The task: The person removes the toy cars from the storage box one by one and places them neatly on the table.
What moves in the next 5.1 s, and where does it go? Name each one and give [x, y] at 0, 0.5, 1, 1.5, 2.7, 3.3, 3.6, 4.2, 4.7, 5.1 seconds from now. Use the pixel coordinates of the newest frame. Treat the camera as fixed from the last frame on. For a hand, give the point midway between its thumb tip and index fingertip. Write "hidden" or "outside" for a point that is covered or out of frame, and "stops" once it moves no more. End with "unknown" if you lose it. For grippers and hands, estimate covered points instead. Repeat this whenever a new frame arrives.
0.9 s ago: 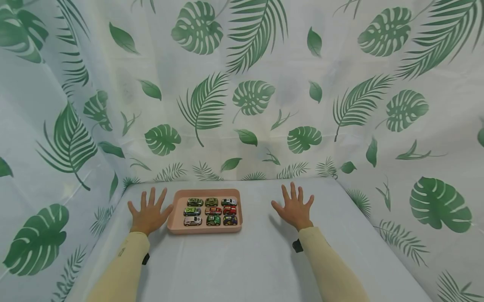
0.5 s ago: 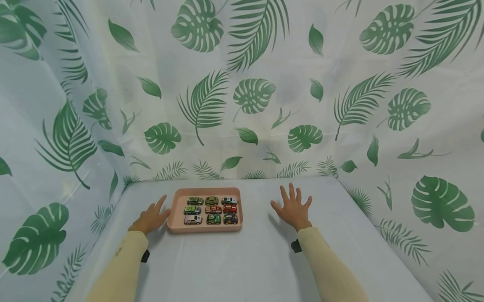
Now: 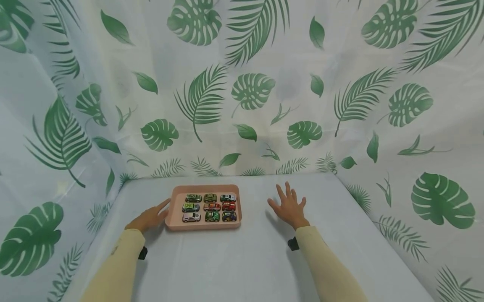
black and green toy car: [194, 199] [194, 199] [194, 199] [194, 199] [190, 199] [190, 199] [189, 198] [190, 194] [200, 189] [215, 184]
right hand: [281, 193] [272, 188] [250, 183] [225, 182] [194, 193] [195, 197] [196, 197] [195, 194] [207, 188] [220, 185]

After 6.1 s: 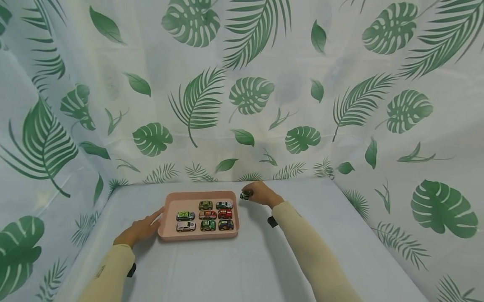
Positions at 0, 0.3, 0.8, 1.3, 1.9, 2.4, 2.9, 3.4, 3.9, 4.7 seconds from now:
black and green toy car: [247, 195] [247, 201] [248, 205] stops
right hand: [254, 195] [255, 201] [256, 204] [256, 205] [254, 195] [251, 185] [237, 177] [219, 178] [204, 187] [190, 205]

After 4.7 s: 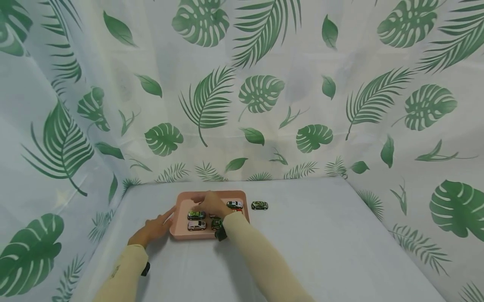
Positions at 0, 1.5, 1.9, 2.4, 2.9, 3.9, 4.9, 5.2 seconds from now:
lime green and silver toy car: [196, 216] [194, 215] [195, 209] [203, 204] [217, 199] [251, 199] [260, 216] [260, 217]
right hand: [201, 204] [201, 214] [201, 211] [211, 203] [226, 198] [259, 198] [267, 216] [267, 216]

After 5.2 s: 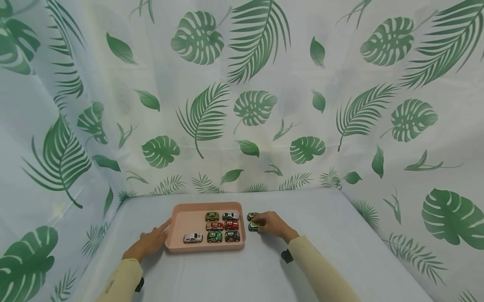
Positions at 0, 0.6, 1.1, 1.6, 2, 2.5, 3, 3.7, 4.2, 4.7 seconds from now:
right hand: [263, 226] [261, 213] [249, 206] [235, 205] [225, 207] [212, 214] [199, 222] [193, 234] [196, 239] [197, 238]

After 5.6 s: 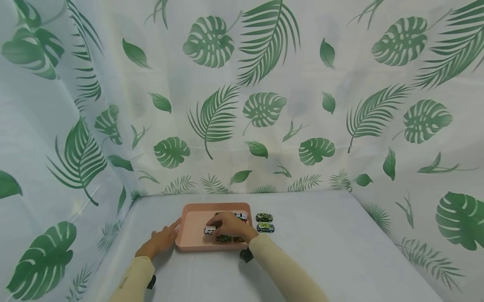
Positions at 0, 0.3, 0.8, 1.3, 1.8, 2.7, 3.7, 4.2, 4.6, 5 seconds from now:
white toy car: [211, 230] [220, 226] [234, 221] [251, 220] [263, 228] [267, 239] [268, 240] [268, 240] [268, 240] hidden
right hand: [218, 230] [227, 226] [241, 221] [259, 220] [270, 228] [273, 240] [264, 220] [253, 212] [243, 209] [235, 207]

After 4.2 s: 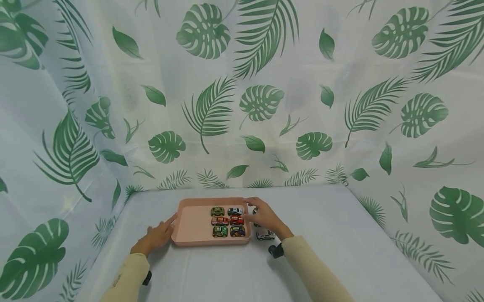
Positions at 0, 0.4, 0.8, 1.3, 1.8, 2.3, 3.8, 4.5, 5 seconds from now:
olive green toy car: [218, 211] [218, 211] [218, 211] [218, 211] [218, 211] [217, 211] [216, 206] [225, 201] [236, 198]
right hand: [249, 207] [240, 204] [231, 202] [226, 199] [223, 201] [222, 204] [224, 208] [233, 201] [244, 198]

